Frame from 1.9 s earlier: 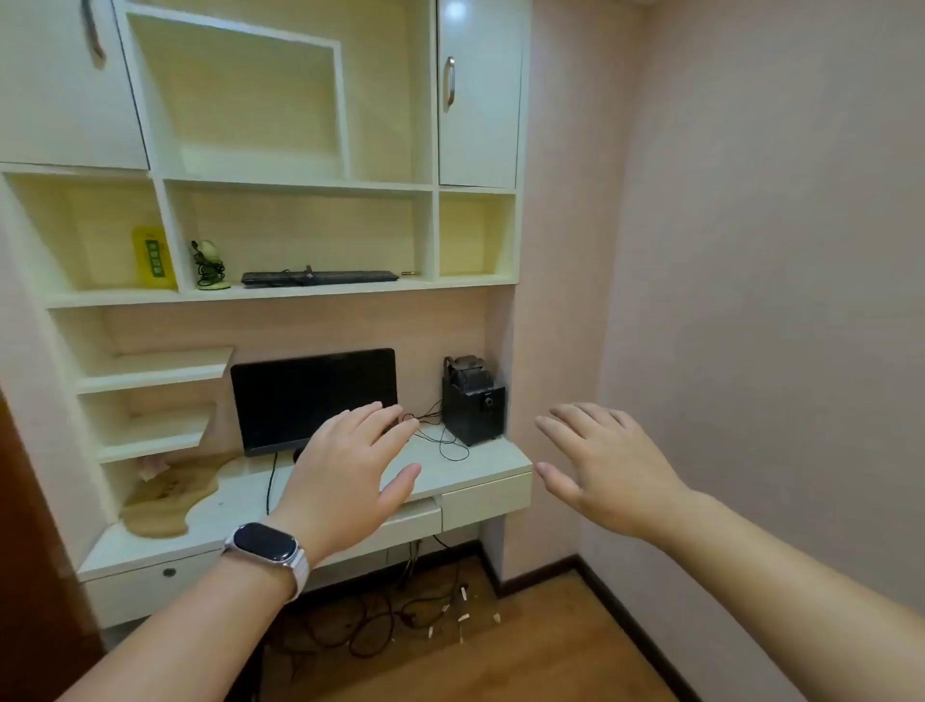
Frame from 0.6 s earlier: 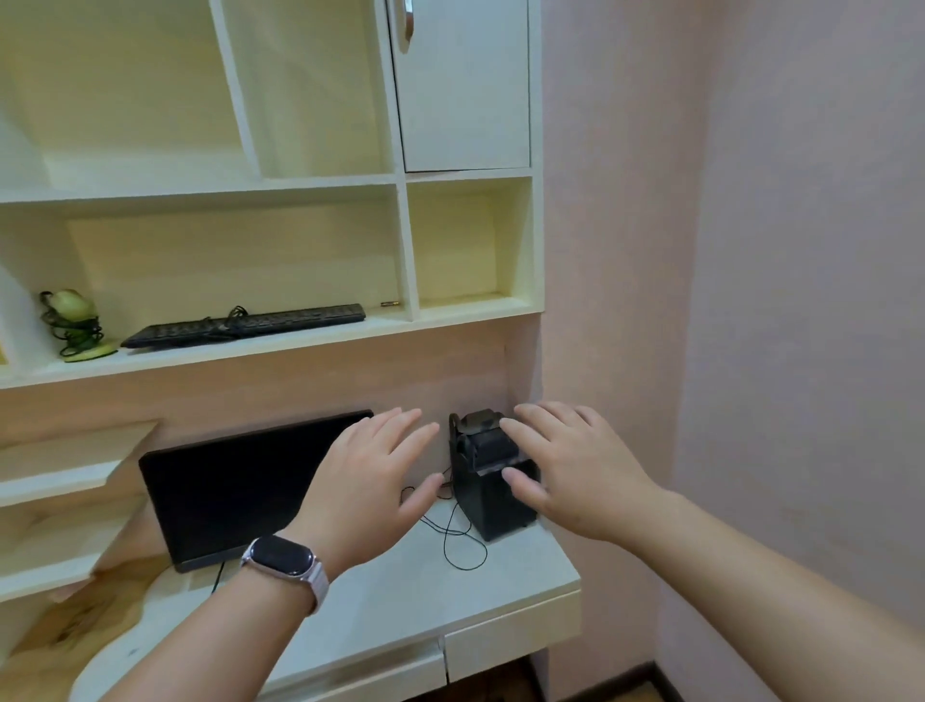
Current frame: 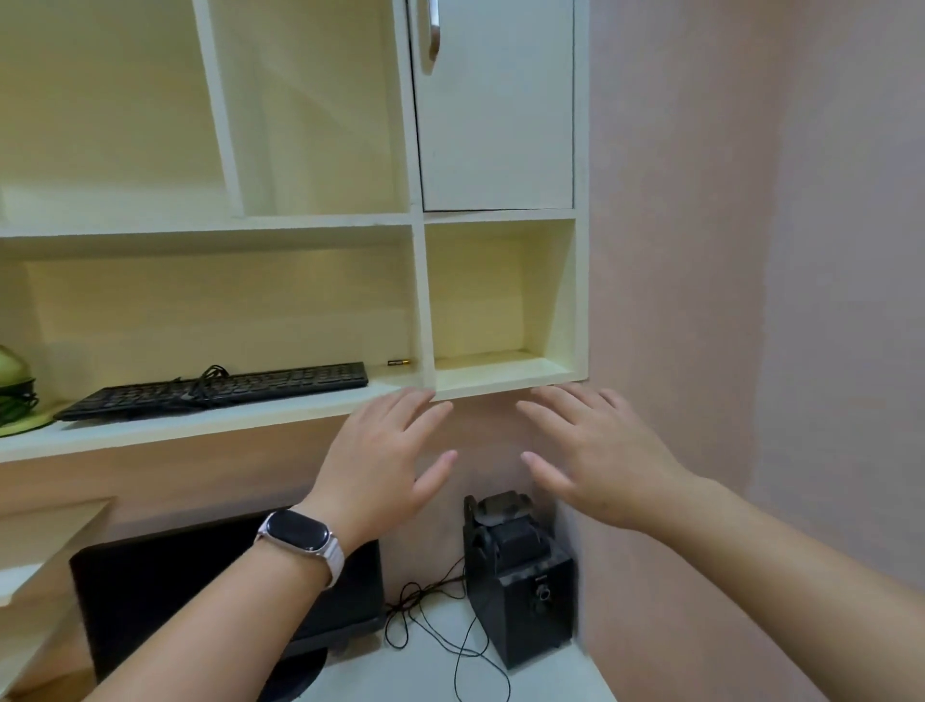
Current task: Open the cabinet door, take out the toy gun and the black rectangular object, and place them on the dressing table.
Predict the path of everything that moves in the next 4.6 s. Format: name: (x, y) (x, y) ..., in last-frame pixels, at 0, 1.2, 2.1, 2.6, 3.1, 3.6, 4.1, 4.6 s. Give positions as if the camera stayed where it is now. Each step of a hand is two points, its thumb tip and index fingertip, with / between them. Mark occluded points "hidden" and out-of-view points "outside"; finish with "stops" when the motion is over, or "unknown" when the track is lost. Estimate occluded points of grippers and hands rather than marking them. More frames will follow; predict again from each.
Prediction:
white cabinet door with metal handle: (499, 94) (499, 94) (503, 55) (549, 22) (603, 51) (637, 46) (653, 92) (653, 92)
left hand: (449, 451)/(442, 410) (425, 258)/(422, 219) (423, 264)/(418, 230) (453, 267)/(453, 228) (467, 262)/(464, 225) (465, 262)/(462, 227) (470, 218)/(467, 204) (470, 195)/(455, 187)
right hand: (527, 454)/(529, 411) (434, 214)/(422, 185) (436, 198)/(444, 184) (529, 183)/(530, 169) (628, 169)/(642, 163) (680, 173)/(687, 152) (594, 171)/(608, 155) (488, 184)/(484, 167)

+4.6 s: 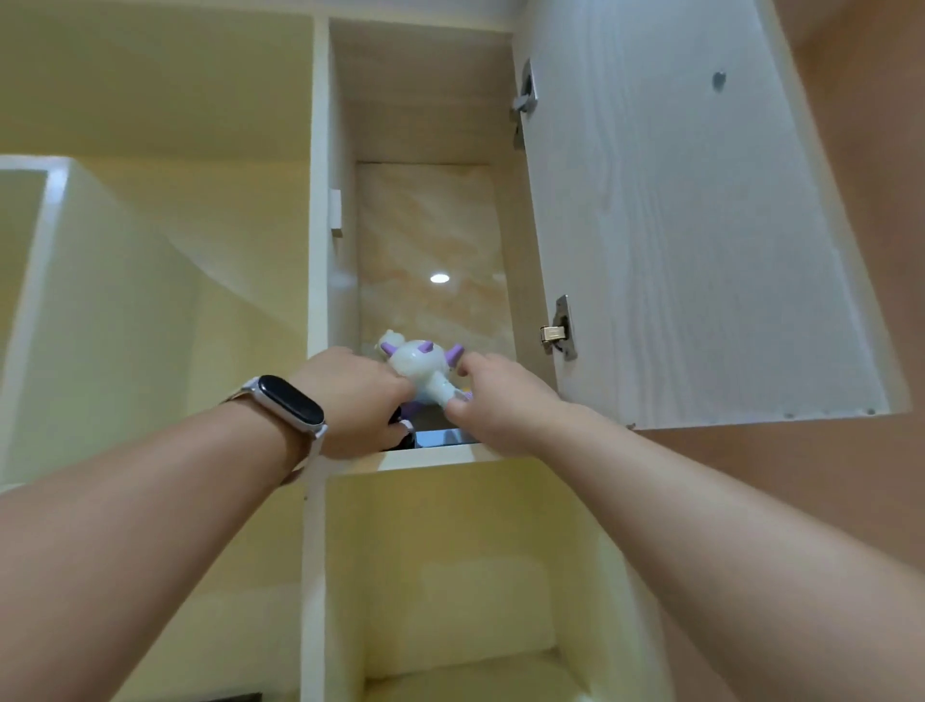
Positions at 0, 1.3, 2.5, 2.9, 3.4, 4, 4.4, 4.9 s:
white and purple toy gun: (422, 365) (464, 284) outside hidden hidden hidden hidden hidden
flat black rectangular power bank: hidden (406, 366) outside outside hidden hidden hidden hidden
left hand: (418, 417)/(399, 404) (385, 370)/(361, 373) outside outside unknown
right hand: (449, 397)/(450, 371) (473, 335)/(476, 334) outside unknown

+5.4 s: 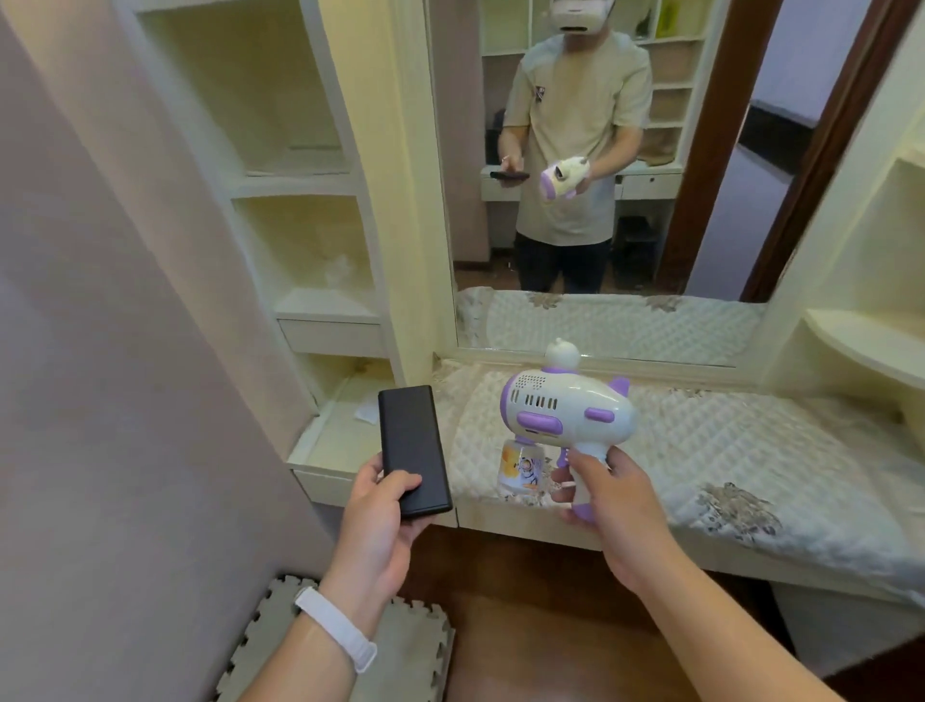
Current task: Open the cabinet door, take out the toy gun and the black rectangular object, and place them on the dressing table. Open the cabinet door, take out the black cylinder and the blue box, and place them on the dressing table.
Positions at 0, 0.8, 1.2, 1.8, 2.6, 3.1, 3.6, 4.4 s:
white and purple toy gun: (565, 412) (566, 337) (520, 350) (504, 366) (504, 368) (504, 368) (504, 368) hidden
flat black rectangular power bank: (415, 450) (462, 365) (455, 376) (464, 380) (461, 385) (461, 385) (461, 385) hidden
left hand: (416, 480)/(407, 451) (466, 373)/(462, 360) (455, 380)/(451, 370) (459, 387)/(458, 375) (465, 379)/(457, 366) (466, 407)/(449, 397) (344, 570)/(311, 557) unknown
right hand: (569, 455)/(564, 456) (572, 354)/(568, 359) (525, 366)/(524, 370) (509, 378)/(507, 384) (534, 363)/(531, 365) (502, 388)/(489, 384) (372, 524)/(344, 508) unknown

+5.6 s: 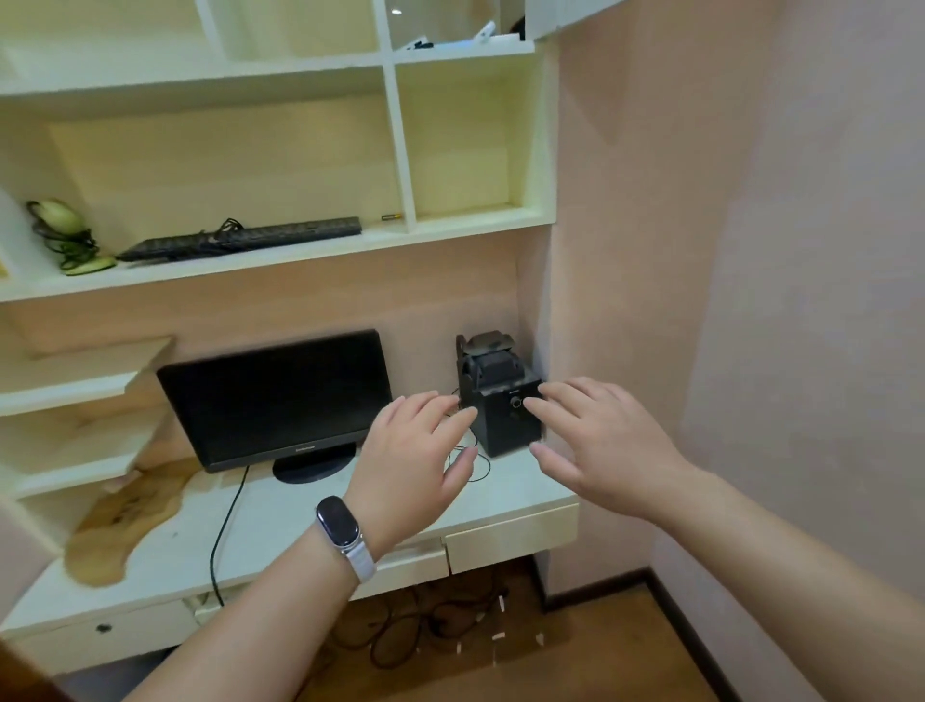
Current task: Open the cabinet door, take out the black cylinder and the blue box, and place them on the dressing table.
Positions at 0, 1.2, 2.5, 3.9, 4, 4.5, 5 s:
black cylinder: hidden hidden (435, 40) (434, 51) (447, 66) (463, 160) (490, 236)
light blue box: (454, 43) (454, 43) (465, 39) (507, 35) (508, 53) (520, 167) (546, 243)
left hand: (469, 450)/(468, 416) (444, 116)/(444, 92) (449, 48)/(437, 43) (428, 81)/(434, 75) (441, 98)/(448, 89) (464, 184)/(466, 181) (488, 257)/(489, 252)
right hand: (539, 443)/(537, 405) (474, 120)/(485, 99) (452, 59)/(470, 53) (511, 78)/(517, 71) (511, 97)/(513, 87) (514, 200)/(520, 186) (535, 274)/(544, 263)

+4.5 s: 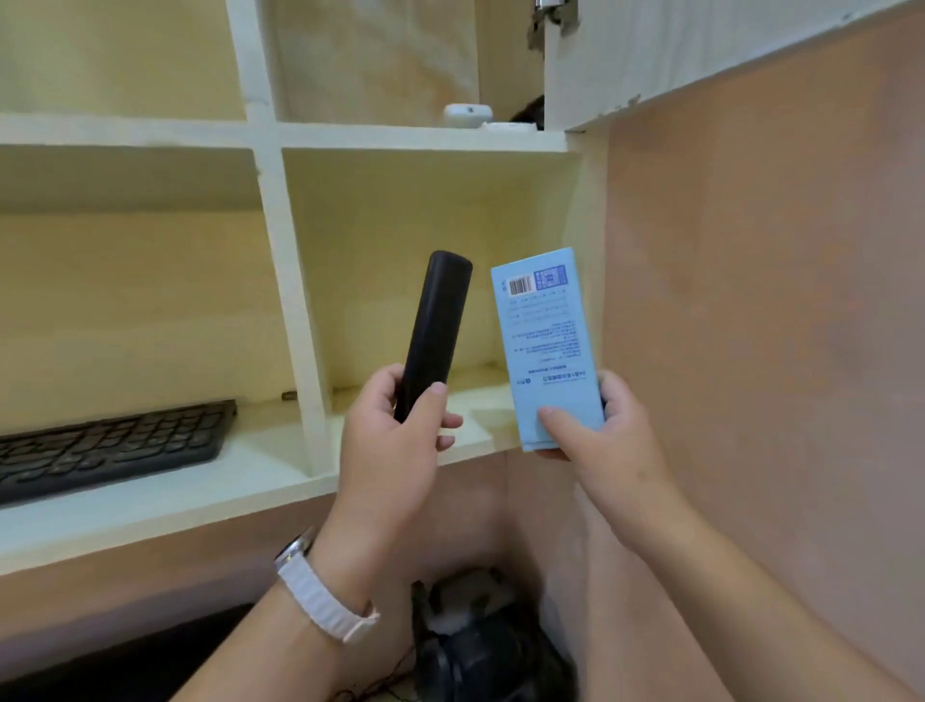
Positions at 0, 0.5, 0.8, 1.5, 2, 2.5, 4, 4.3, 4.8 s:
black cylinder: (434, 336) (514, 489) (667, 621) hidden hidden hidden hidden hidden hidden
light blue box: (546, 347) (611, 530) outside hidden hidden hidden hidden hidden hidden
left hand: (436, 383)/(439, 378) (494, 545)/(497, 538) outside/(641, 698) unknown
right hand: (540, 410)/(550, 383) (614, 604)/(629, 572) outside unknown

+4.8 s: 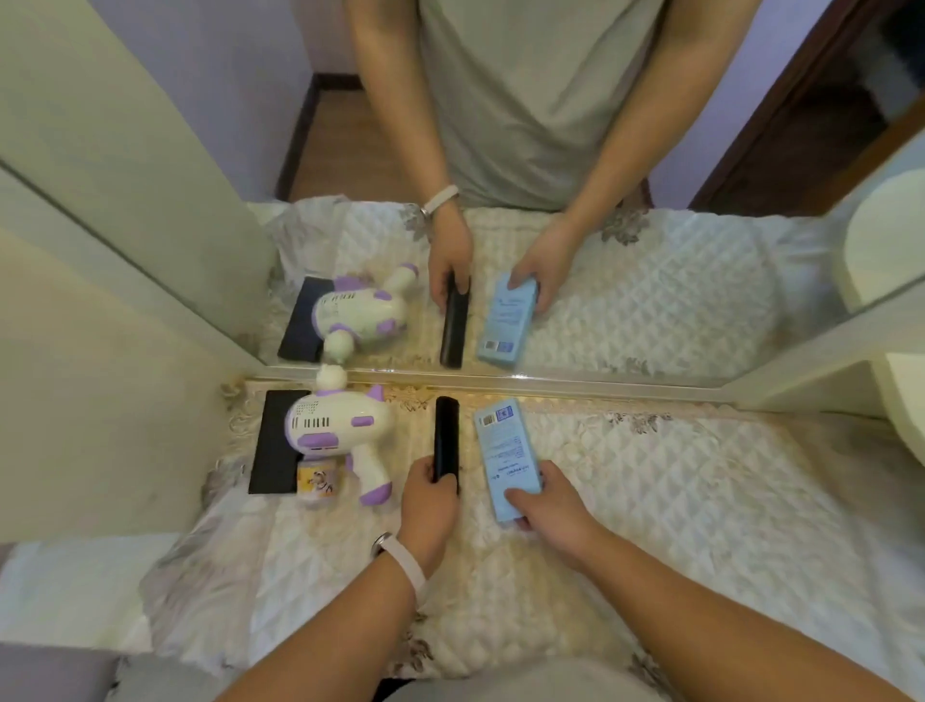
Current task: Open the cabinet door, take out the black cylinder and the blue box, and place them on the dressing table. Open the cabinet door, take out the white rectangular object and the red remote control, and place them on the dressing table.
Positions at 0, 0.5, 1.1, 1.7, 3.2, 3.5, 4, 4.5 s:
left hand: (448, 481)/(452, 463) (457, 489)/(445, 464) (488, 536)/(469, 492) outside unknown
right hand: (509, 491)/(519, 468) (504, 462)/(526, 463) (535, 507)/(532, 467) outside unknown

